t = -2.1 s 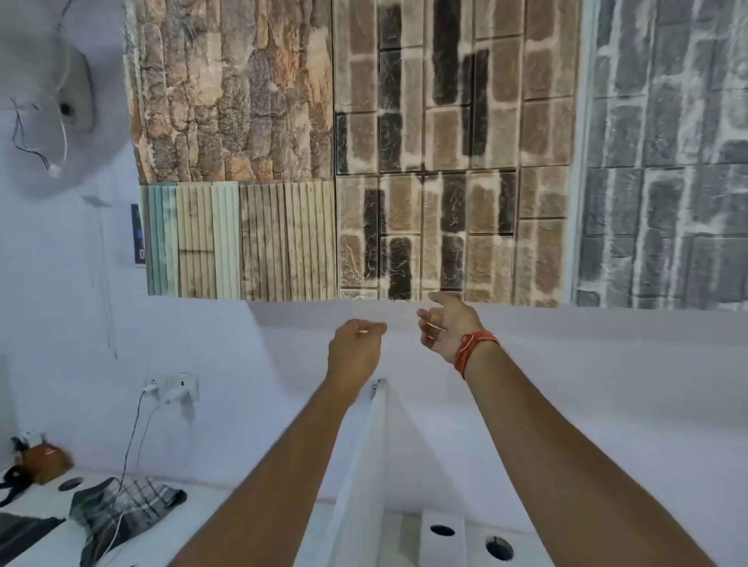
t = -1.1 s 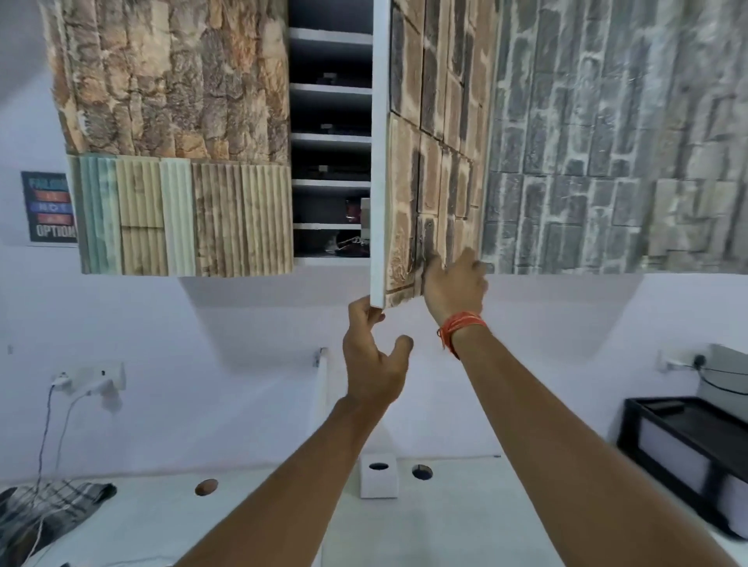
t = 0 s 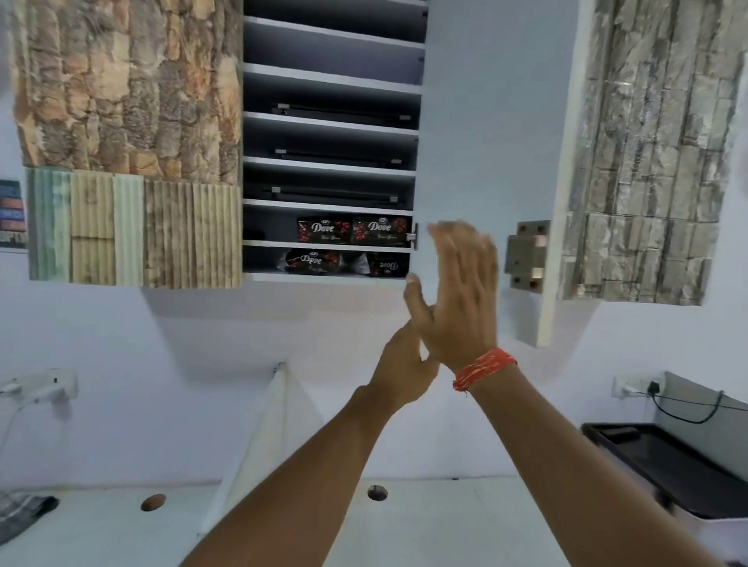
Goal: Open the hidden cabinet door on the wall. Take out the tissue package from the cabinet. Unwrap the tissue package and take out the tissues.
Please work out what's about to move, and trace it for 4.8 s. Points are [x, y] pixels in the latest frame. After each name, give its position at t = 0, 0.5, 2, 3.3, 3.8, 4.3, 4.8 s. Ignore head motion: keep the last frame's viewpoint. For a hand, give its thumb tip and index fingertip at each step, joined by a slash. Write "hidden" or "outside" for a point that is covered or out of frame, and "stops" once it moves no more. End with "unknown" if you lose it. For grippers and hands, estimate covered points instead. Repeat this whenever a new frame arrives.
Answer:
clear and black Dove tissue wrapper: [311, 262] [311, 262] [306, 288] [314, 471] [325, 476] stops
stack of white tissues: hidden hidden [304, 274] [316, 491] [324, 509] [330, 523] [332, 527]
left hand: [442, 346]/[438, 335] [299, 322]/[310, 322] [303, 324]/[310, 326] [307, 542]/[310, 520] [309, 550]/[316, 529] [305, 558]/[319, 535] [298, 559]/[310, 540]
right hand: [415, 272]/[436, 226] [321, 269]/[332, 269] [325, 300]/[333, 300] [328, 473]/[331, 471] [328, 499]/[332, 482] [326, 515]/[336, 506] [333, 523]/[337, 514]

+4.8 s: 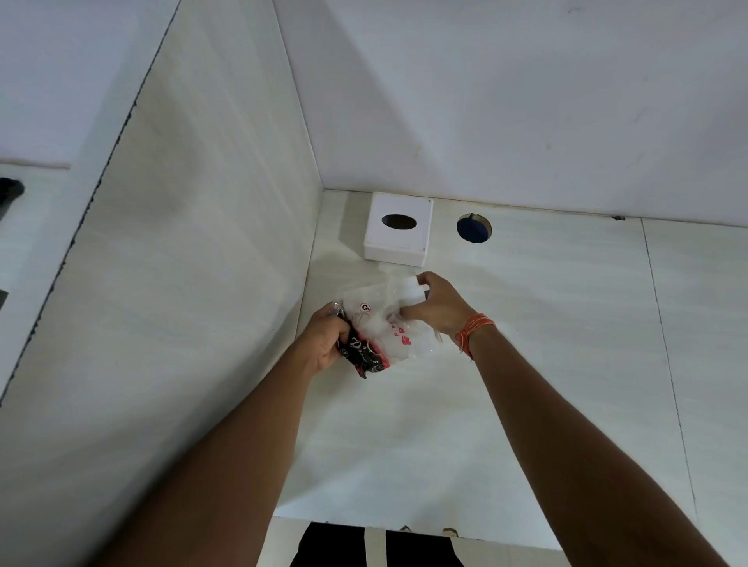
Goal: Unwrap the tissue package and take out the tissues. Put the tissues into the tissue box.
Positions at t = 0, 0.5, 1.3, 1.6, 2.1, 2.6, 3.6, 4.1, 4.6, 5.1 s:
clear and black Dove tissue wrapper: [374, 334] [355, 325] [333, 353] stops
stack of white tissues: [392, 318] [440, 246] [389, 334] [389, 334] [389, 334] [389, 334] [389, 334] [392, 335] [389, 327] [344, 291]
white tissue box with oval slot: [399, 228] [399, 228] [399, 228] [392, 226] [417, 241] [449, 242] [463, 274] [459, 296] [482, 310] [423, 341]
grey square tissue box lid: hidden hidden hidden hidden [391, 251] [363, 236] [345, 254] stops
left hand: [339, 346]/[358, 318] [335, 306]/[318, 296] [344, 264]/[314, 249] [358, 245]/[336, 230] [405, 242]/[399, 229] [364, 224]/[372, 228] [356, 340]/[335, 330] [397, 336]/[360, 342] [390, 332]/[372, 320] [340, 303]/[351, 295]
right hand: [393, 317]/[402, 292] [448, 242]/[446, 231] [395, 261]/[417, 232] [399, 255]/[396, 224] [440, 232]/[427, 240] [485, 231]/[467, 233] [506, 273]/[481, 270] [502, 288]/[481, 283] [523, 298]/[500, 292] [454, 323]/[433, 318]

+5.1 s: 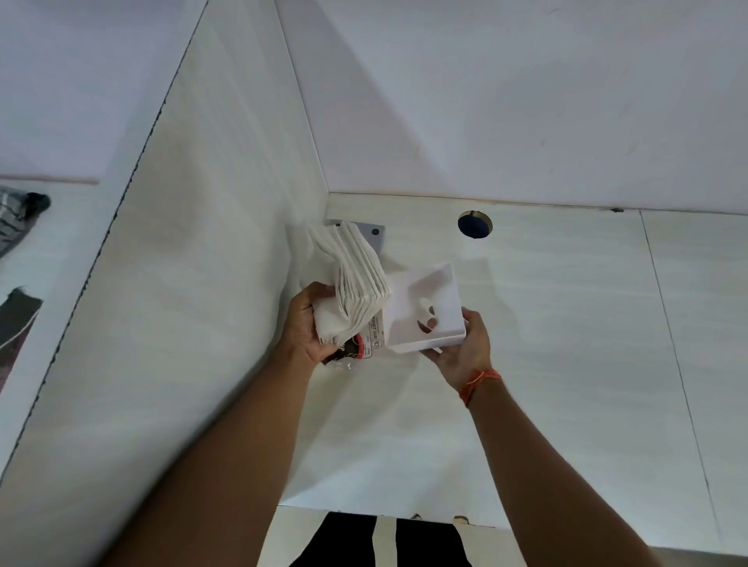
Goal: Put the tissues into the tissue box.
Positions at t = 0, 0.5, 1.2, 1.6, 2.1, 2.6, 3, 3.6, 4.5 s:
stack of white tissues: [349, 281] [390, 317] [409, 319] [411, 321] [408, 314] [403, 321] [397, 334] [392, 345] [383, 346]
white tissue box with oval slot: [422, 309] [420, 330] [420, 330] [420, 330] [420, 330] [420, 330] [401, 332] [381, 333] [384, 337]
left hand: [346, 292]/[356, 285] [390, 327]/[391, 317] [383, 304]/[385, 311] [386, 317]/[378, 323] [385, 305]/[385, 306] [377, 314]/[377, 319] [379, 330]/[367, 344] [371, 333]/[355, 348] [385, 360]/[366, 325]
right hand: [456, 311]/[436, 308] [461, 319]/[448, 327] [431, 308]/[436, 308] [436, 313]/[445, 314] [424, 295]/[439, 290] [429, 305]/[427, 306] [416, 311]/[424, 306] [409, 324]/[416, 310] [393, 356]/[384, 325]

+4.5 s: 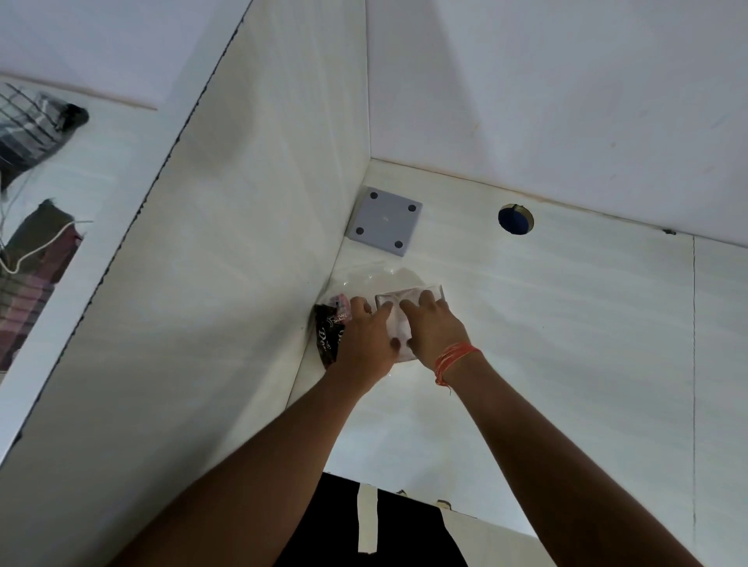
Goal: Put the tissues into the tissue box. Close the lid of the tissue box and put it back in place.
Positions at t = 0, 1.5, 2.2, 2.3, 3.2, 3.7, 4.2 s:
stack of white tissues: [401, 325] hidden hidden hidden [428, 262] [448, 195] [449, 198]
white tissue box with oval slot: [409, 318] [418, 356] [419, 357] [420, 358] [428, 274] [446, 202] [445, 205]
grey square tissue box lid: [383, 220] [416, 316] [416, 323] [417, 323] hidden hidden hidden
left hand: [400, 340]/[388, 301] [378, 316]/[384, 336] [381, 329]/[379, 333] [384, 332]/[384, 338] [394, 262]/[398, 254] [429, 207]/[429, 203] [392, 240]/[381, 235]
right hand: [410, 337]/[405, 305] [448, 315]/[451, 310] [445, 320]/[459, 307] [442, 323]/[454, 314] [461, 259]/[459, 261] [449, 219]/[460, 217] [451, 262]/[475, 272]

